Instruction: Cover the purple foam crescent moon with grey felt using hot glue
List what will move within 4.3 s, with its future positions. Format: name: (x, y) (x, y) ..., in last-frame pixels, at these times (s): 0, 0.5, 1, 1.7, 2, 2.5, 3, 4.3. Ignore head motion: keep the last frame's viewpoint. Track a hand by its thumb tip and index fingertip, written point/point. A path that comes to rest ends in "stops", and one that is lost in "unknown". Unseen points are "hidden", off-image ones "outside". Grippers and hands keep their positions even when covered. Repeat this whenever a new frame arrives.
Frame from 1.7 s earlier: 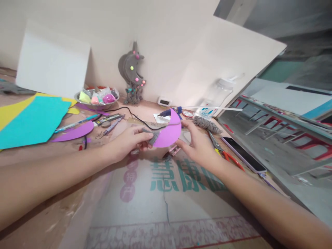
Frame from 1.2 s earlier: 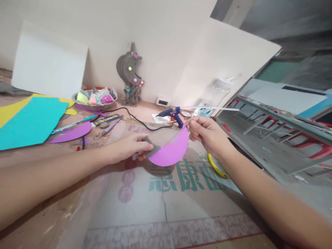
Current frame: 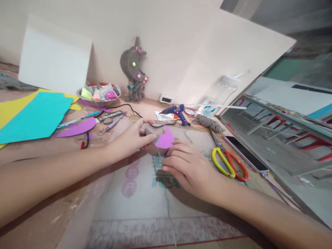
purple foam crescent partly wrapped in grey yarn: (164, 140) (169, 144) (168, 149) (169, 158) (165, 153) (163, 153) (163, 154) (167, 159)
left hand: (158, 136)/(156, 130) (165, 162)/(163, 150) (163, 159)/(161, 152) (163, 162)/(160, 157) (161, 144)/(160, 136) (162, 141)/(149, 149) (163, 140)/(150, 148) (175, 148)/(155, 153)
right hand: (165, 166)/(165, 168) (172, 154)/(168, 156) (177, 144)/(175, 147) (172, 149)/(167, 149) (172, 146)/(171, 151) (172, 146)/(168, 146) (171, 145)/(169, 146) (175, 146)/(172, 146)

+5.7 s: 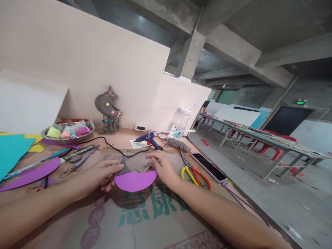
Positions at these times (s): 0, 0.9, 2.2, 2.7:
purple foam crescent partly wrapped in grey yarn: (134, 181) (139, 184) (141, 185) (138, 175)
left hand: (126, 164)/(117, 175) (130, 169)/(120, 179) (127, 171)/(117, 180) (126, 167)/(119, 176)
right hand: (152, 157)/(147, 159) (141, 168)/(133, 167) (138, 172)/(136, 172) (140, 168)/(143, 177)

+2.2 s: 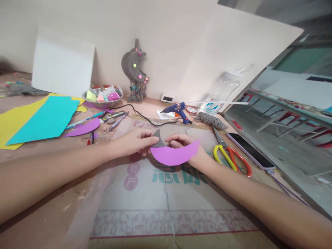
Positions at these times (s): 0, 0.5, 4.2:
purple foam crescent partly wrapped in grey yarn: (174, 155) (171, 145) (171, 146)
right hand: (171, 141)/(168, 141) (174, 138)/(175, 148) (195, 118)/(189, 113)

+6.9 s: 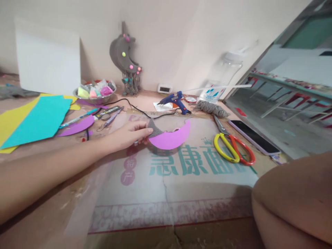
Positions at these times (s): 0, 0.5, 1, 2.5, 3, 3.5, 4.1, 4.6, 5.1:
purple foam crescent partly wrapped in grey yarn: (169, 140) (173, 141) (170, 139) (172, 147) (171, 145) (172, 149) (174, 138) (179, 132) (178, 135)
left hand: (155, 130)/(150, 139) (156, 130)/(149, 138) (155, 130)/(150, 137) (154, 134)/(146, 139) (153, 132)/(147, 138) (154, 134)/(147, 140) (154, 129)/(150, 137) (154, 129)/(153, 124) (154, 135)/(155, 134)

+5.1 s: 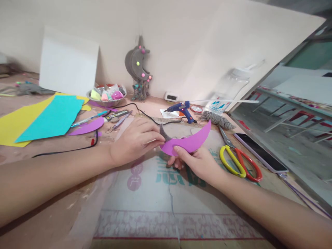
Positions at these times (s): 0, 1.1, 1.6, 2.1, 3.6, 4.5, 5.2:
purple foam crescent partly wrapped in grey yarn: (186, 144) (182, 138) (181, 138) (181, 138) (155, 151) (155, 151) (150, 150)
blue hot glue gun: (181, 109) (181, 109) (181, 109) (181, 109) (181, 109) (189, 103) (184, 145)
left hand: (161, 142)/(162, 141) (165, 146)/(164, 142) (163, 138)/(163, 142) (164, 140)/(163, 142) (161, 130)/(153, 136) (161, 131)/(155, 137) (159, 129)/(150, 136)
right hand: (174, 147)/(171, 163) (175, 145)/(181, 161) (172, 147)/(180, 162) (172, 148)/(177, 159) (194, 124)/(192, 120) (185, 112)/(184, 114) (180, 152)/(179, 151)

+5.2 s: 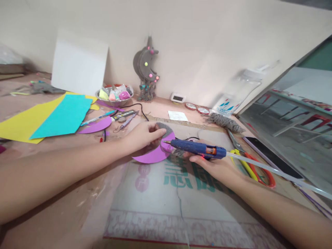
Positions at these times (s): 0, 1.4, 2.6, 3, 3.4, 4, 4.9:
blue hot glue gun: (197, 149) (195, 150) (197, 148) (197, 148) (197, 148) (199, 145) (202, 142)
right hand: (189, 155)/(187, 154) (187, 155)/(187, 151) (189, 152)/(188, 151) (189, 152)/(190, 152) (188, 152)/(189, 152) (191, 150)/(191, 149) (192, 146)/(193, 147)

